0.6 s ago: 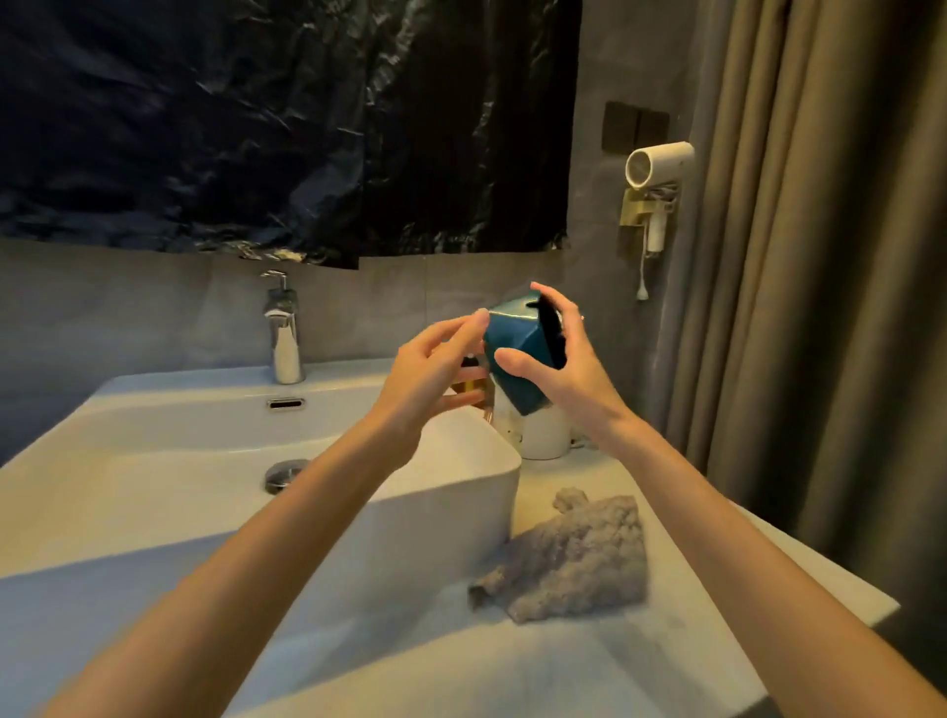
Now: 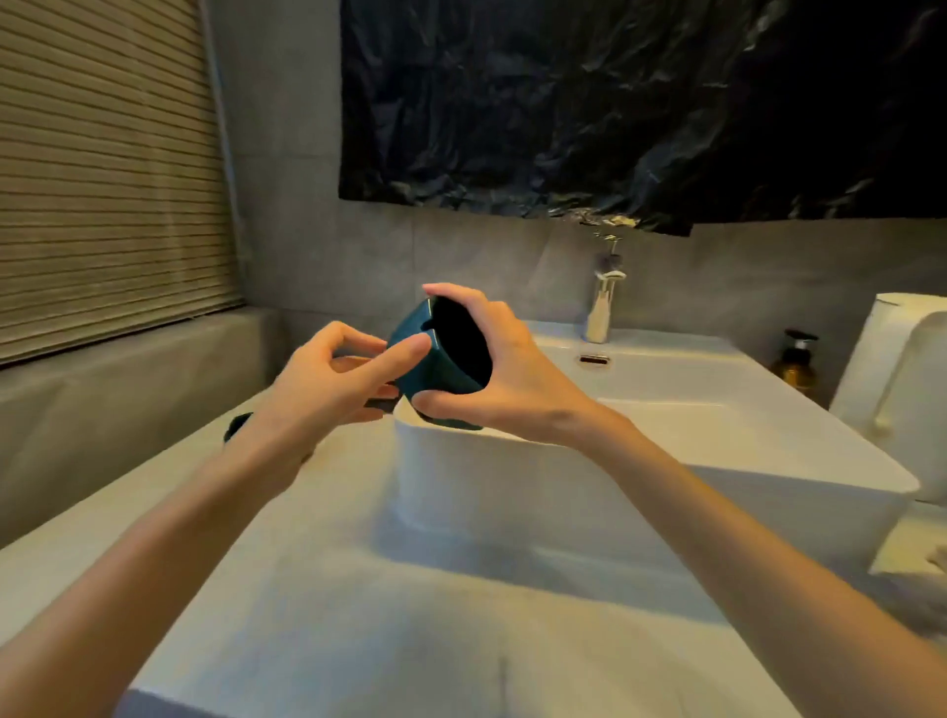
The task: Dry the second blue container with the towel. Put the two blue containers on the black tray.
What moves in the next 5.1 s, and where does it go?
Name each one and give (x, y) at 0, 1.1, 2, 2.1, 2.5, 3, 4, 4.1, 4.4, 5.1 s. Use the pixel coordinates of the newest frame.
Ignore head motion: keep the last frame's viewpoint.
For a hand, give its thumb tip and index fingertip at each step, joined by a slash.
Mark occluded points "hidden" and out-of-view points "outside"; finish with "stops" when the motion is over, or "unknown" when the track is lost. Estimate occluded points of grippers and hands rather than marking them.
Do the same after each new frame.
blue faceted container: (441, 361) (281, 535) (308, 550) stops
blue faceted container: hidden (266, 440) (266, 440) (266, 440) (266, 438) (270, 456) (336, 373) (336, 374) (334, 368) (331, 361)
left hand: (424, 343)/(395, 350) (259, 527)/(246, 516) (178, 405)/(180, 407) (191, 401)/(186, 406) (221, 419)/(202, 436) (242, 444)/(239, 450) (311, 354)/(310, 362) (309, 357)/(308, 363) (309, 351)/(309, 358) (286, 389)/(292, 373)
right hand: (413, 397)/(424, 285) (261, 567)/(237, 489) (290, 381)/(312, 386) (293, 374)/(315, 382) (281, 403)/(305, 406) (288, 432)/(301, 428) (347, 366)/(361, 369) (347, 367)/(363, 371) (349, 362)/(364, 366) (382, 394)/(374, 401)

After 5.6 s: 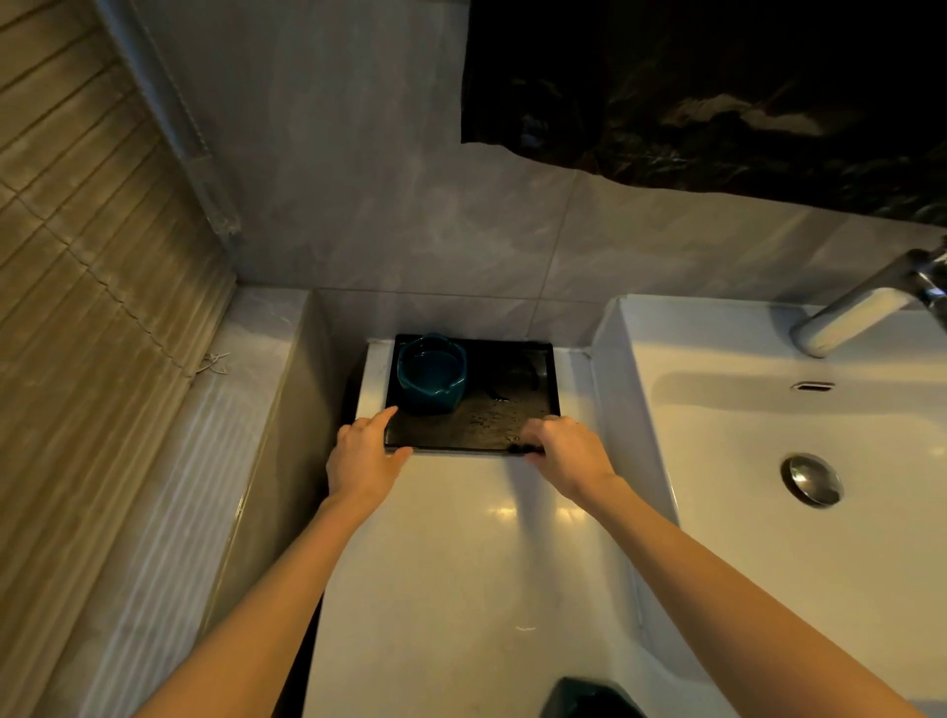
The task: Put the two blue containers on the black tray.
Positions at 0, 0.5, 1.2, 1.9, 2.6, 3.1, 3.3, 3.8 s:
blue faceted container: (589, 702) (589, 702) (568, 687) (519, 415) (515, 406) (518, 380) (513, 370) (511, 371)
left hand: (409, 443)/(392, 401) (524, 651)/(504, 588) (547, 687)/(535, 639) (442, 467)/(441, 432) (432, 421)/(429, 396) (431, 393)/(432, 378) (433, 393)/(433, 378) (439, 385)/(438, 367)
right hand: (530, 449)/(522, 434) (611, 653)/(605, 615) (618, 678)/(615, 658) (549, 429)/(559, 420) (520, 405)/(533, 376) (521, 400)/(524, 401) (515, 387)/(520, 391) (520, 421)/(527, 394)

